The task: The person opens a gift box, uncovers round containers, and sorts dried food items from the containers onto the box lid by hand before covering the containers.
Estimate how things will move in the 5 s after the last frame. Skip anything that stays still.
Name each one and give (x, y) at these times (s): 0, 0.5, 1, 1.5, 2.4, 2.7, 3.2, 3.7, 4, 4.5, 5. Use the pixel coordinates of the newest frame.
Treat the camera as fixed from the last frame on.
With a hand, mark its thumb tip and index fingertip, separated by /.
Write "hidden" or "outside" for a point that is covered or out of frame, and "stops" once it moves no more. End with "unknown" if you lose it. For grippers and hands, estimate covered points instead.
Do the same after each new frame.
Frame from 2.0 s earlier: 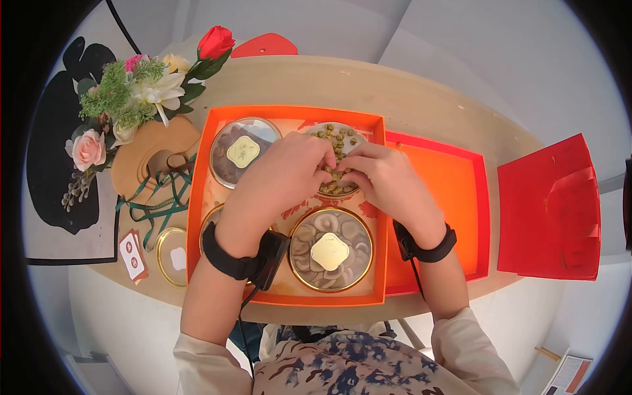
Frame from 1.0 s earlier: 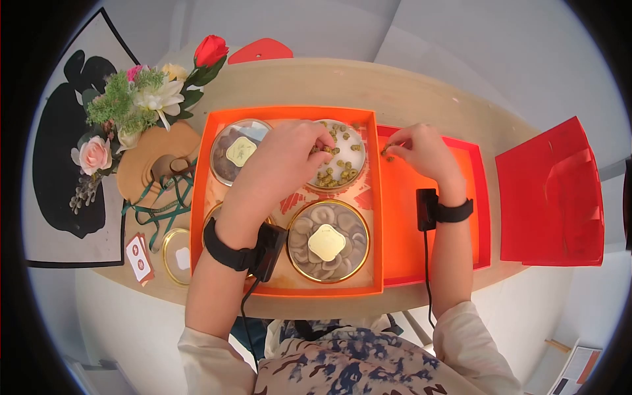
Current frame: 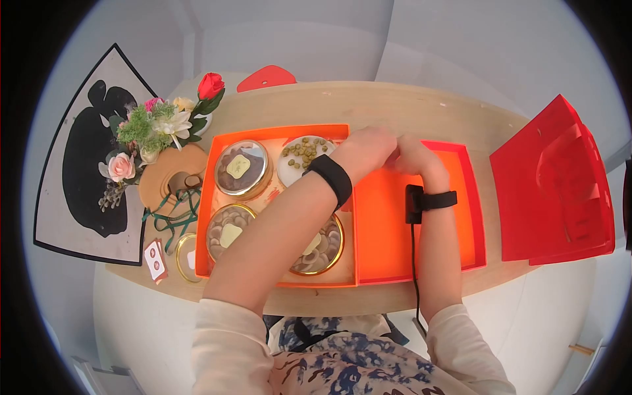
handful of dried green buds: (346, 162) (362, 163) (362, 163) (362, 163) (362, 163) (362, 163) hidden hidden hidden hidden hidden
handful of dried green buds: (305, 152) (305, 152) (305, 152) (305, 152) (305, 152) (305, 152) (293, 155) stops
left hand: (377, 158)/(379, 156) (353, 124)/(357, 121) (337, 143)/(336, 138) (337, 134)/(336, 124) (308, 157)/(311, 133) (307, 187)/(317, 147) (303, 187)/(308, 140) stops
right hand: (392, 163)/(387, 155) (380, 173)/(382, 158) (377, 171)/(381, 159) (376, 165)/(380, 152) (375, 155)/(371, 148) (354, 141)/(353, 128) (320, 180)/(316, 141) (325, 158)/(325, 140) (328, 154)/(331, 144) (326, 164)/(328, 144) (319, 176)/(321, 152)

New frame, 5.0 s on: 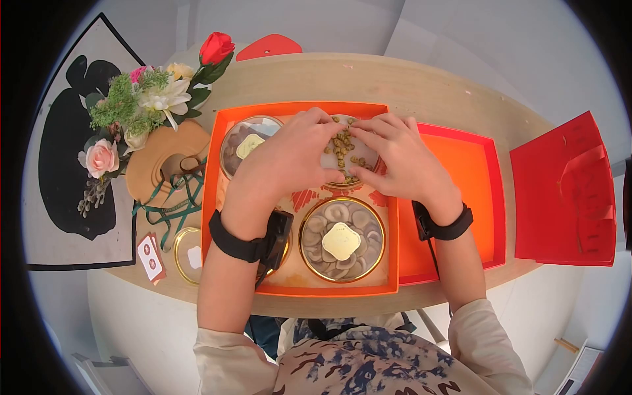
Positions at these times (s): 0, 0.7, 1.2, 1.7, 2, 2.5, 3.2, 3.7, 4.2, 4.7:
handful of dried green buds: (343, 148) (342, 150) (343, 154) (344, 156) (341, 154) (344, 156) stops
left hand: (336, 175)/(342, 126) (336, 179)/(340, 133) (336, 173)/(343, 139) (337, 178)/(345, 136) (336, 174)/(346, 135) (339, 175)/(343, 134) (337, 169)/(341, 141) (340, 171)/(336, 146) (338, 174)/(341, 145) (336, 168)/(333, 148)
right hand: (356, 165)/(358, 136) (358, 173)/(357, 138) (358, 173)/(355, 139) (356, 178)/(354, 139) (352, 171)/(358, 137) (349, 176)/(355, 141) (351, 172)/(348, 145) stops

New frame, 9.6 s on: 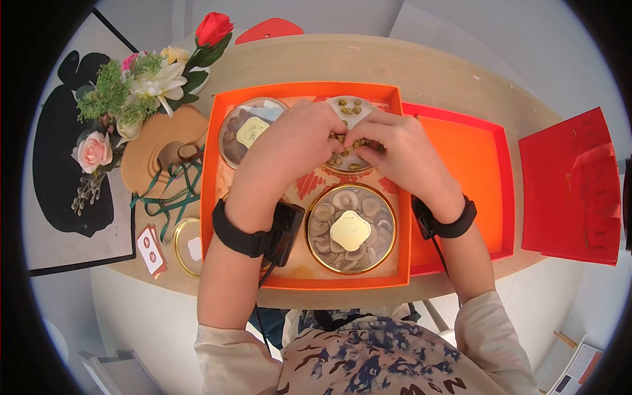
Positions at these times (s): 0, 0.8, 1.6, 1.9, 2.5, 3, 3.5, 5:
handful of dried green buds: (360, 143) (365, 140) (425, 111) (422, 117) (416, 127) (411, 134) (411, 134) hidden
handful of dried green buds: (338, 136) (340, 136) (373, 115) (384, 121) (399, 130) (409, 136) (409, 136) hidden
left hand: (339, 144)/(338, 136) (338, 143)/(340, 134) (373, 125)/(375, 116) (431, 137)/(431, 130) (420, 139)/(419, 137) (411, 102)/(417, 93) (332, 158)/(330, 129) (337, 165)/(343, 135)
right hand: (361, 152)/(352, 141) (364, 146)/(354, 136) (426, 118)/(424, 107) (427, 134)/(427, 123) (424, 138)/(420, 130) (432, 136)/(425, 118) (428, 154)/(426, 128) (374, 171)/(361, 151)

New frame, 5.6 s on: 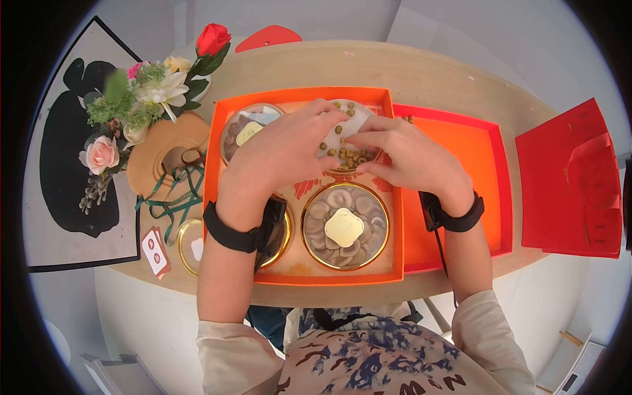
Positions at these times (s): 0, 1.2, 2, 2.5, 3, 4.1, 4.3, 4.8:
left hand: (327, 160)/(342, 120) (343, 167)/(334, 142) (339, 164)/(335, 151) (341, 170)/(335, 150) (338, 161)/(336, 148) (337, 158)/(338, 150) (336, 156)/(340, 149) (337, 153)/(337, 145)
right hand: (363, 168)/(351, 141) (354, 162)/(350, 150) (358, 162)/(357, 151) (356, 163)/(356, 153) (358, 162)/(356, 153) (358, 158)/(353, 150) stops

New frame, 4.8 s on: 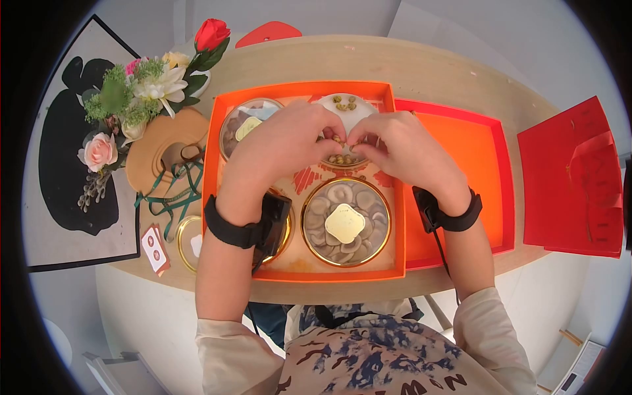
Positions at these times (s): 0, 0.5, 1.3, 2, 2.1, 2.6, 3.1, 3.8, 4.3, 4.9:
pinch of dried green buds: (336, 137) (374, 112) hidden hidden hidden hidden hidden hidden hidden hidden
pinch of dried green buds: (353, 146) (416, 103) hidden hidden hidden hidden hidden hidden hidden hidden
single dried green bud: hidden hidden hidden hidden hidden (362, 178) (361, 175) (360, 175) (384, 151) hidden
left hand: (337, 147)/(337, 139) (374, 125)/(371, 116) (411, 133)/(417, 131) (325, 148)/(331, 133) (332, 154)/(339, 138) (339, 166)/(345, 152) (341, 159)/(341, 151) stops
right hand: (360, 150)/(356, 141) (421, 105)/(418, 103) (422, 129)/(417, 123) (427, 163)/(427, 138) (422, 160)/(422, 136) (394, 134)/(394, 127) (381, 183)/(373, 179) (377, 176)/(370, 172) (397, 154)/(392, 146) (410, 127)/(409, 121)

